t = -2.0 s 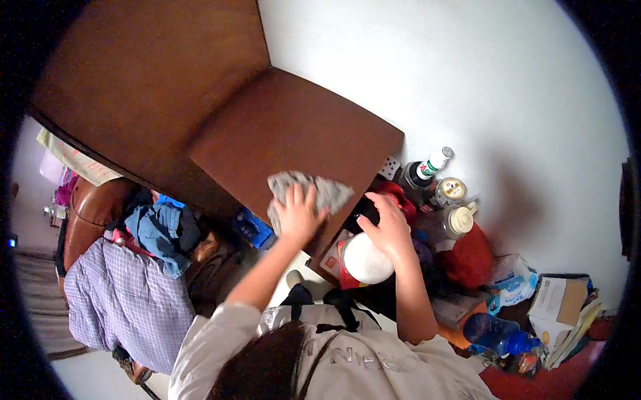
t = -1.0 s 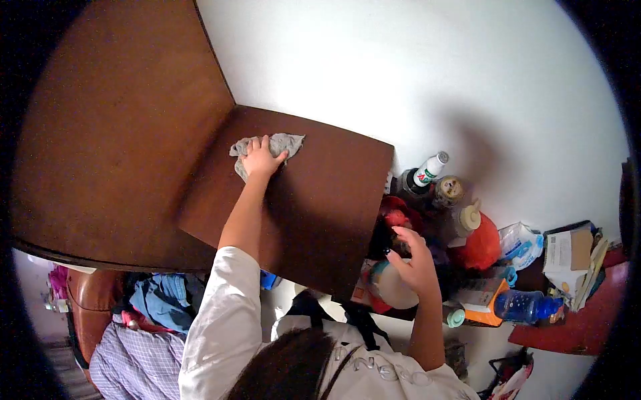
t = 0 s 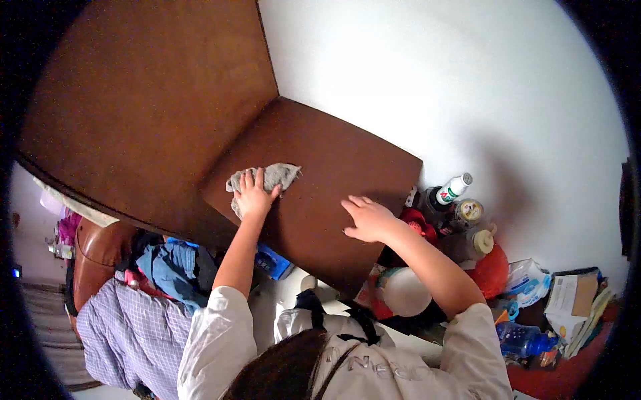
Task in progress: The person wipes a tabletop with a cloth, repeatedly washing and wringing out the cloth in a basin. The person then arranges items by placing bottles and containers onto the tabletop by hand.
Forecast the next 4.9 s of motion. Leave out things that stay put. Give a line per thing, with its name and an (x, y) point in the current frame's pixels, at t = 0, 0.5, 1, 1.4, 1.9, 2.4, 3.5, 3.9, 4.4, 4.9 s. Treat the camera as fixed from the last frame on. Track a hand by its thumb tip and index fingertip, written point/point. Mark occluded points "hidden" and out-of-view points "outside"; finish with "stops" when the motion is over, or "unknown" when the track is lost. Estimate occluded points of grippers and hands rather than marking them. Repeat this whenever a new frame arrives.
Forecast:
gray cloth: (262, 181) (273, 126) (327, 166) (280, 194) (290, 125) (327, 189) (264, 148) (325, 246) (331, 134) (236, 206)
left hand: (279, 187)/(259, 168) (293, 125)/(274, 115) (344, 178)/(338, 158) (295, 201)/(275, 179) (313, 122)/(291, 114) (343, 204)/(337, 176) (287, 230)/(280, 212) (271, 255)/(255, 240) (272, 263)/(263, 249) (235, 258)/(230, 246)
right hand: (346, 231)/(346, 201) (337, 194)/(352, 169) (352, 189)/(361, 167) (354, 189)/(361, 170) (348, 189)/(356, 169) (346, 200)/(349, 172) (262, 163)/(252, 145) (342, 269)/(313, 257) (317, 143)/(323, 122) (240, 226)/(224, 211)

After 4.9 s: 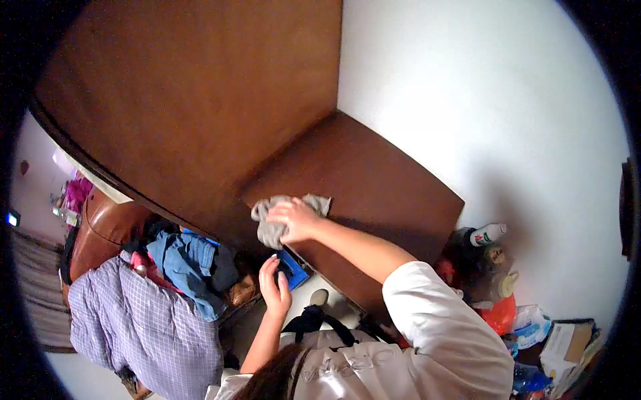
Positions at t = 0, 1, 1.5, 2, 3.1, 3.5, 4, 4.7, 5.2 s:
gray cloth: (283, 217) (511, 336) outside outside outside outside outside outside outside
left hand: (281, 274)/(277, 261) (497, 337)/(497, 322) outside outside outside outside outside outside unknown
right hand: (283, 238)/(268, 219) (515, 358)/(522, 333) outside outside outside outside outside outside outside

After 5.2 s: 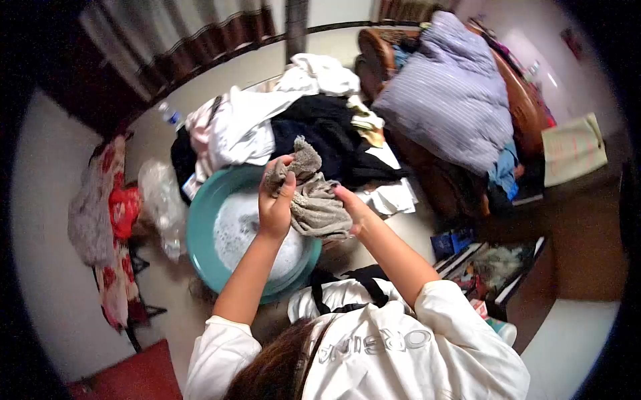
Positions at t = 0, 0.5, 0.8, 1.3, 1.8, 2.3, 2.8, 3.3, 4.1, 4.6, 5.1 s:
gray cloth: (312, 195) (501, 195) (517, 226) (559, 271) (532, 296) (529, 301) (534, 298) (545, 283) (552, 280) (534, 303) (525, 328)
left hand: (292, 174)/(291, 160) (494, 196)/(489, 184) (517, 217)/(517, 206) (551, 250)/(551, 248) (522, 295)/(532, 291) (518, 292)/(529, 291) (526, 285)/(535, 285) (542, 277)/(547, 274) (548, 280)/(551, 278) (529, 304)/(533, 301) (520, 329)/(525, 326)
right hand: (327, 186)/(310, 187) (512, 207)/(516, 198) (522, 245)/(523, 239) (561, 294)/(567, 302) (528, 298)/(532, 310) (523, 295)/(525, 311) (532, 287)/(534, 300) (545, 278)/(548, 287) (550, 282)/(552, 289) unknown

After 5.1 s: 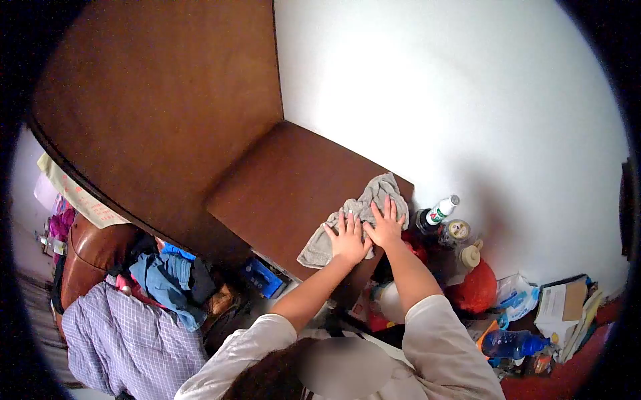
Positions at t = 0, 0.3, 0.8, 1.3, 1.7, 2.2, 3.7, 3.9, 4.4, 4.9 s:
gray cloth: (359, 215) (357, 206) (304, 179) (248, 175) (235, 217) (302, 218) (328, 173) (344, 204) (319, 244) (242, 288)
left hand: (367, 237)/(356, 218) (373, 233)/(359, 207) (315, 201)/(303, 181) (245, 202)/(238, 188) (234, 260)/(230, 247) (295, 245)/(291, 228) (326, 187)/(323, 170) (352, 225)/(343, 204) (326, 276)/(317, 256) (241, 298)/(231, 290)
right hand: (364, 225)/(375, 202) (367, 208)/(380, 188) (305, 173)/(315, 152) (241, 179)/(248, 161) (228, 235)/(225, 217) (305, 217)/(312, 198) (339, 173)/(352, 162) (356, 198)/(368, 185) (325, 239)/(328, 220) (237, 275)/(232, 267)

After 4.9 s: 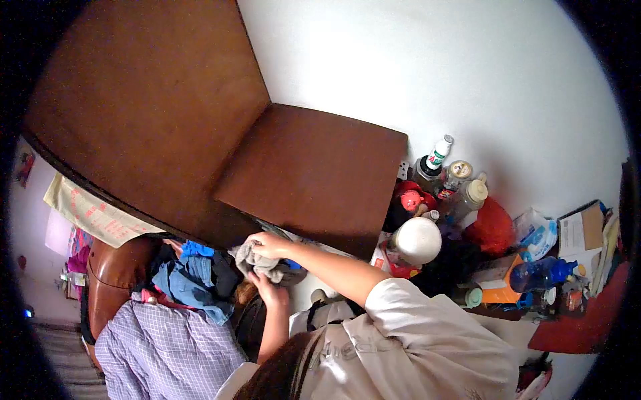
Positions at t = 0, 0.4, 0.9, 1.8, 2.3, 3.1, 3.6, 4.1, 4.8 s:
gray cloth: (258, 260) (261, 259) (327, 226) (422, 282) (454, 285) (439, 253) (445, 254) stops
clear water bottle with cream lid: (467, 199) (467, 199) (467, 199) (467, 199) (467, 199) (467, 199) (467, 199) (470, 202) (484, 183)
left hand: (260, 271)/(250, 268) (247, 256)/(244, 241) (319, 238)/(307, 213) (407, 281)/(418, 255) (395, 274)/(387, 230) (415, 271)/(385, 235) (409, 275)/(381, 239) (414, 272)/(384, 236) (383, 240)/(363, 215)
right hand: (252, 248)/(246, 242) (254, 236)/(258, 244) (341, 236)/(325, 223) (421, 289)/(428, 271) (453, 296)/(457, 282) (428, 261)/(451, 251) (457, 218)/(493, 214) (461, 202)/(495, 205) (485, 175)/(509, 168)

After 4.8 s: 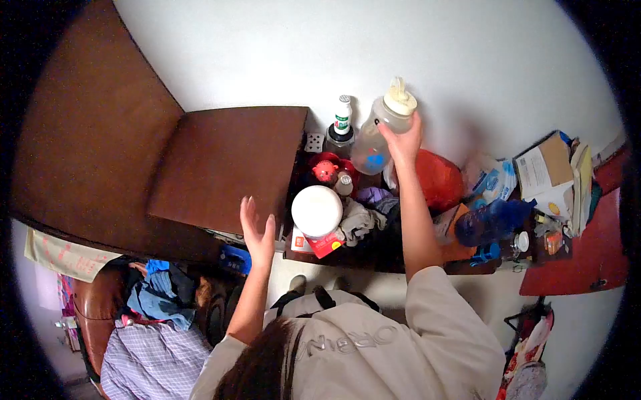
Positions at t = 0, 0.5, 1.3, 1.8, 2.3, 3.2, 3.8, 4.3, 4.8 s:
clear water bottle with cream lid: (384, 133) (226, 113) (193, 115) (180, 98) (173, 100) stops
white-lidded canister with teal label: (317, 212) (317, 212) (317, 212) (317, 212) (317, 212) (317, 212) (318, 205) (252, 134) (197, 116)
left hand: (272, 217)/(245, 198) (244, 146)/(194, 130) (188, 131)/(174, 118) (181, 114)/(165, 107) (178, 118)/(162, 114) (284, 230)/(284, 186) (304, 232)/(297, 193) (244, 157)/(229, 132) (201, 129)/(183, 125)
right hand: (379, 124)/(412, 110) (205, 113)/(239, 79) (191, 140)/(203, 103) (183, 117)/(188, 90) (184, 119)/(190, 94) (325, 173)/(338, 140) (324, 234)/(337, 205) (261, 158)/(276, 125) (205, 135)/(210, 99)

